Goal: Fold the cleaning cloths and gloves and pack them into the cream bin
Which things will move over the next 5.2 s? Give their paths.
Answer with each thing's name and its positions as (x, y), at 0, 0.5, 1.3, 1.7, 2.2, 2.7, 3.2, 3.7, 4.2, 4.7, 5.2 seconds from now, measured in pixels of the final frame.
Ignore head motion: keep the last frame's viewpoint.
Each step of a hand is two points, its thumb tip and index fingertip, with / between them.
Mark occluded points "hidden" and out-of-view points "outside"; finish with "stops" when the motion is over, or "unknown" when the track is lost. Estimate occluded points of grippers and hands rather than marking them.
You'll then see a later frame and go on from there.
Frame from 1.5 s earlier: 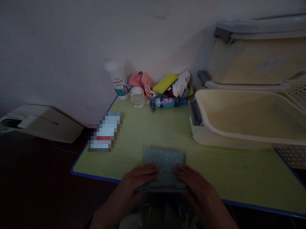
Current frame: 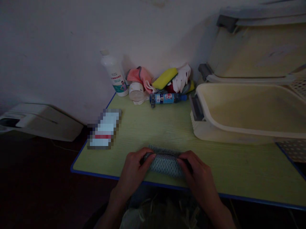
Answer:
blue-green woven cleaning cloth: (165, 163) (167, 161) (169, 160) (169, 160) (168, 160) (165, 160) (163, 159) (163, 159) (165, 173) (167, 181) (176, 150)
left hand: (153, 153)/(155, 156) (155, 146)/(154, 149) (154, 145)/(152, 137) (156, 151)/(161, 146) (173, 171)/(172, 150) (165, 172)/(162, 146) (160, 172)/(157, 147) (160, 172)/(157, 148) (161, 183)/(158, 161) (146, 180)/(160, 168) (158, 140)/(158, 146)
right hand: (181, 157)/(178, 161) (180, 150)/(178, 157) (179, 152)/(182, 153) (178, 149)/(182, 152) (176, 158)/(168, 148) (153, 181)/(160, 148) (162, 176)/(167, 148) (167, 170)/(166, 149) (175, 180)/(168, 160) (193, 187)/(170, 169) (193, 146)/(193, 150)

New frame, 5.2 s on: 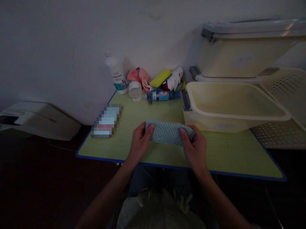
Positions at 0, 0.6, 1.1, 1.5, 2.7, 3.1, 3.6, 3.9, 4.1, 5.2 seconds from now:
blue-green woven cleaning cloth: (168, 133) (177, 133) (187, 131) (198, 130) (238, 107) (227, 113) (211, 113) (209, 114) (204, 113) (194, 117)
left hand: (154, 124)/(154, 131) (157, 120)/(154, 129) (165, 117)/(163, 125) (178, 113)/(173, 123) (176, 107)/(175, 110) (177, 109)/(176, 111) (179, 108)/(177, 112) (180, 109)/(178, 113) (184, 113)/(184, 115) (184, 115)/(185, 118)
right hand: (181, 128)/(182, 133) (196, 124)/(196, 135) (208, 122)/(207, 133) (208, 135)/(210, 135) (245, 105)/(234, 99) (235, 112)/(222, 110) (220, 116)/(206, 112) (223, 120)/(209, 116) (213, 120)/(204, 113) (200, 125)/(187, 109)

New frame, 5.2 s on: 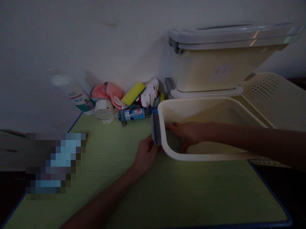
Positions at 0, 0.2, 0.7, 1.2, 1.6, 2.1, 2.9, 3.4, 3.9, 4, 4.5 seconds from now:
blue-green woven cleaning cloth: (174, 139) (173, 139) (172, 133) (173, 131) (173, 134) stops
yellow and green sponge: (133, 94) (133, 94) (133, 94) (133, 94) (133, 94) (133, 94) (133, 94) (139, 91) (148, 93) (147, 93) (136, 91)
left hand: (160, 141)/(162, 144) (161, 141)/(162, 144) (159, 141)/(161, 145) (158, 141)/(160, 144) (159, 141)/(161, 142) (130, 131)/(131, 132) (127, 121)/(121, 113) (126, 89)/(129, 92) (149, 104)/(143, 94) (148, 103)/(141, 93) (131, 100)/(128, 91)
right hand: (182, 148)/(167, 127) (182, 148)/(167, 128) (178, 150)/(168, 147) (176, 141)/(172, 141) (175, 131)/(171, 131) (128, 164)/(124, 166) (133, 154)/(128, 154) (132, 154)/(128, 155) stops

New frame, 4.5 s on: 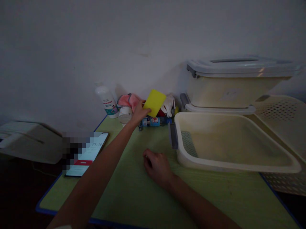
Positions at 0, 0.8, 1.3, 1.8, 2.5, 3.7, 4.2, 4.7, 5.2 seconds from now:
yellow and green sponge: (154, 103) (140, 103) (144, 104) (139, 99) (147, 121) (144, 141) (142, 143) (143, 140) (145, 139)
left hand: (150, 110)/(148, 102) (139, 108)/(132, 103) (142, 114)/(137, 108) (137, 111)/(134, 105) (133, 117)/(131, 112) (142, 137)/(129, 131) (141, 142)/(143, 132) (135, 131)/(146, 136) (137, 131)/(144, 134)
right hand: (146, 158)/(142, 158) (146, 159)/(142, 158) (145, 159)/(142, 159) (146, 159)/(142, 159) (148, 154)/(146, 146) (144, 156)/(153, 146) (149, 161)/(140, 158) (146, 157)/(147, 144) (144, 155)/(151, 134)

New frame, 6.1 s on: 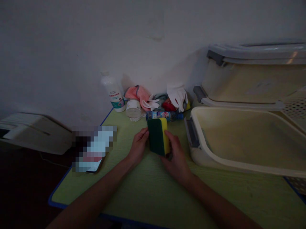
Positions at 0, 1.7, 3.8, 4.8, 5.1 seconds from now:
yellow and green sponge: (158, 136) (152, 138) (155, 139) (153, 137) (154, 135)
left hand: (151, 130)/(154, 129) (154, 136)/(155, 133) (147, 126)/(159, 131) stops
right hand: (163, 153)/(163, 130) (157, 155)/(152, 139) (159, 157)/(150, 142) (155, 154)/(158, 136) (156, 153)/(161, 136)

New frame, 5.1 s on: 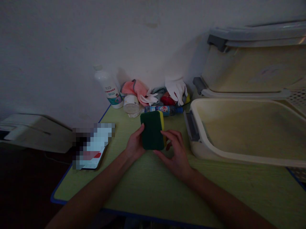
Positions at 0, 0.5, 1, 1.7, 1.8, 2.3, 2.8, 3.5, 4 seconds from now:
yellow and green sponge: (153, 130) (156, 132) (156, 134) (155, 132) (155, 132) (154, 131) (157, 132) (139, 114) (274, 114)
left hand: (145, 123)/(154, 122) (152, 125)/(151, 123) (146, 123)/(161, 126) (152, 129)/(158, 127) (153, 131)/(158, 127) (150, 129)/(159, 125) (156, 128)/(158, 129) (143, 116)/(139, 114) (257, 118)/(257, 114)
right hand: (156, 149)/(159, 131) (157, 150)/(159, 132) (154, 151)/(149, 137) (155, 148)/(151, 134) (157, 147)/(152, 134) (158, 145)/(159, 133) (160, 139)/(168, 136) (166, 135)/(168, 136) (165, 136)/(164, 135)

